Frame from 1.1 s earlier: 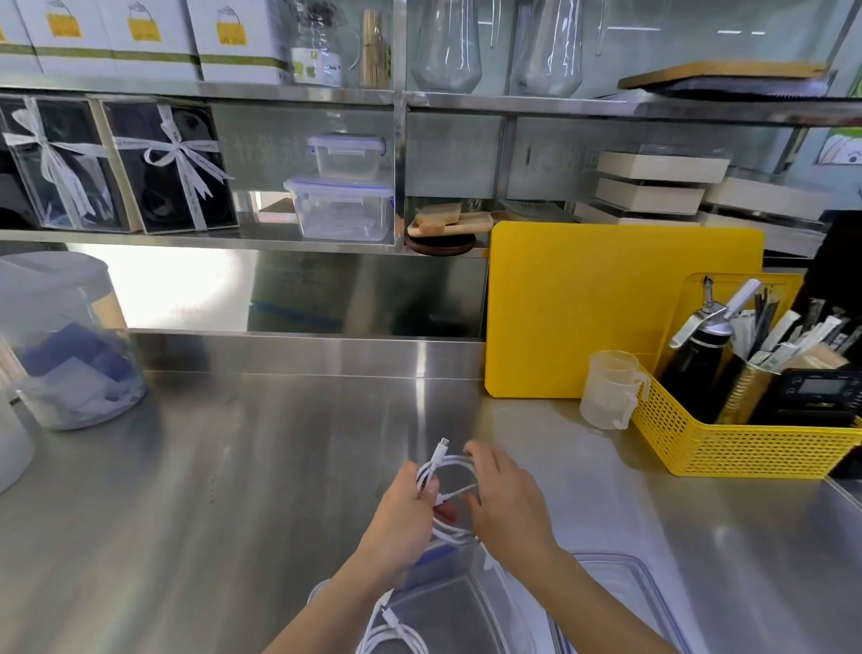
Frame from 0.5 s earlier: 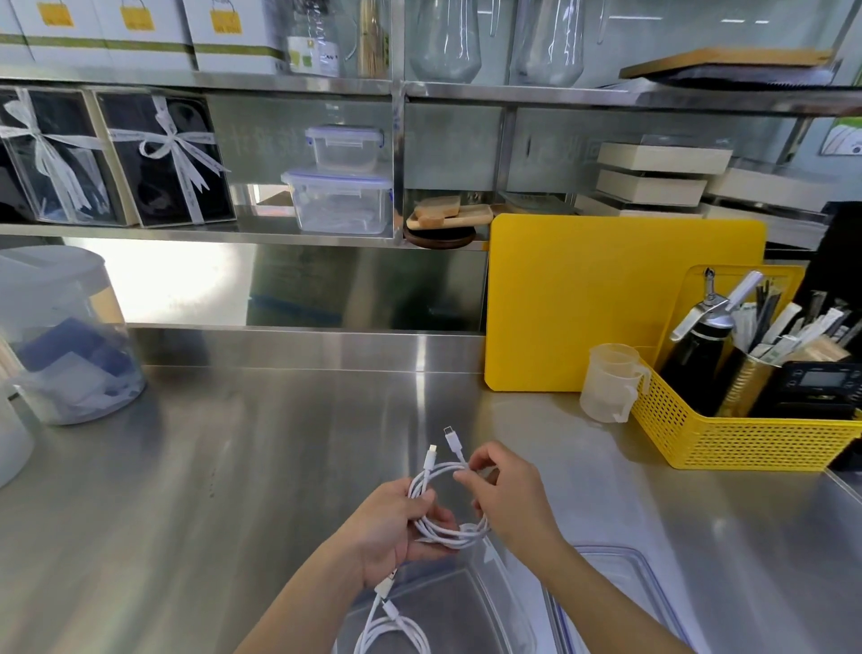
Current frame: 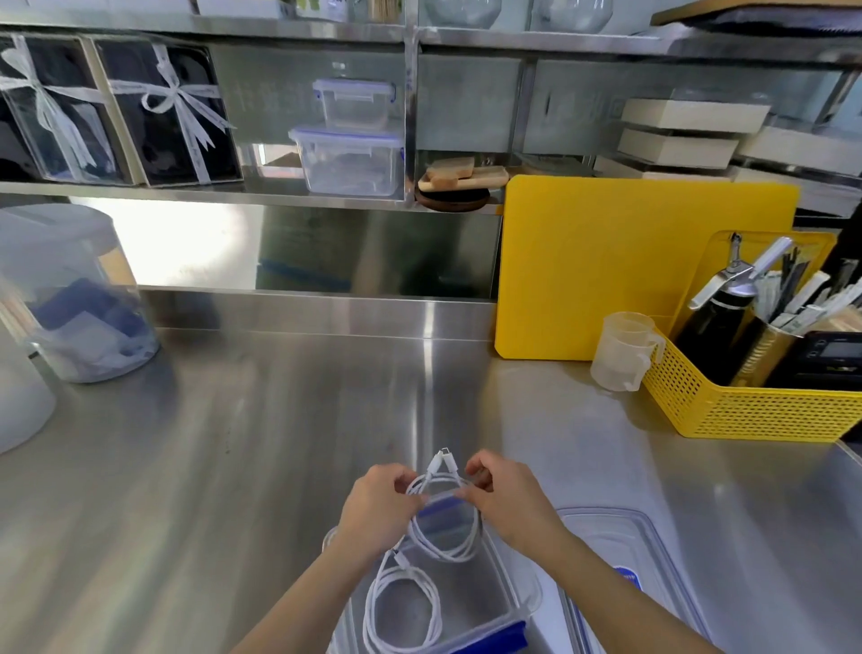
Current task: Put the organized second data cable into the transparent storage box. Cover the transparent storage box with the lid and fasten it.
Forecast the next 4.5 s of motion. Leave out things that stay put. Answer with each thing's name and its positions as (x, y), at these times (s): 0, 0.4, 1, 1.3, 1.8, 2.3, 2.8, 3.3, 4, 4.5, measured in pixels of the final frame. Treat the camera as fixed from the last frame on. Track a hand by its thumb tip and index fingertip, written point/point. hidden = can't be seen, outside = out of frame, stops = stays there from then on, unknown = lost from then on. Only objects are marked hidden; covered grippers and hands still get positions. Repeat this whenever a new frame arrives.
coiled white data cable: (443, 515) (456, 547) (468, 558) (467, 558) (461, 535) stops
clear lid with blue label: (626, 583) (626, 583) (626, 583) (626, 583) (626, 583) (664, 612) (616, 499) (452, 499) (421, 586) (417, 546)
transparent storage box with blue latches: (431, 591) (431, 591) (431, 591) (431, 591) (431, 591) (431, 591) (431, 591) (431, 591) (423, 617) (417, 574)
left hand: (424, 497)/(422, 497) (430, 507)/(421, 510) (441, 543)/(441, 521) (441, 510)/(431, 503) (577, 504)/(540, 461) (614, 566)/(582, 548) (534, 443)/(538, 460) (376, 446)/(393, 465) (341, 526)/(322, 548) (356, 505)/(339, 540)
right hand: (456, 480)/(465, 474) (465, 497)/(465, 488) (470, 523)/(458, 497) (472, 508)/(456, 495) (572, 515)/(581, 479) (635, 583)/(669, 566) (619, 445)/(628, 435) (512, 424)/(523, 409) (459, 493)/(466, 466) (467, 472)/(478, 485)

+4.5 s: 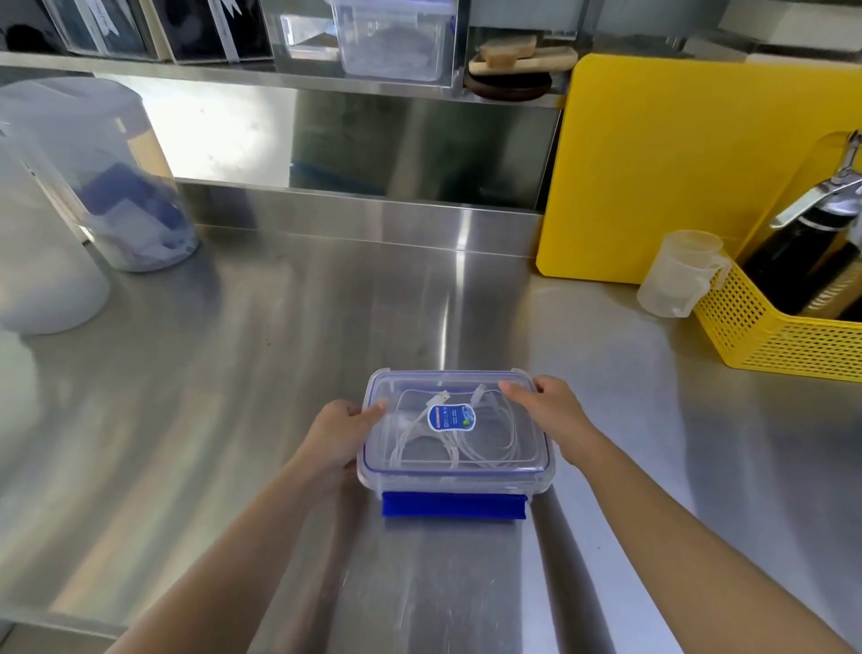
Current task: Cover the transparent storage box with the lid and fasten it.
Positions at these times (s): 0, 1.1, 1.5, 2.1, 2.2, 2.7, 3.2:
clear lid with blue label: (455, 425) (456, 411) stops
transparent storage box with blue latches: (455, 448) (455, 429) (456, 425) stops
left hand: (390, 397)/(374, 425) (398, 416)/(388, 441) (400, 417)/(360, 408) (418, 455)/(438, 393) (422, 460)/(460, 412) (467, 486)/(464, 441) (486, 476)/(496, 439)
right hand: (500, 377)/(508, 391) (487, 364)/(501, 380) (491, 368)/(494, 360) (494, 368)/(496, 358) (494, 368)/(496, 358) (473, 362)/(482, 359) (451, 355)/(463, 355)

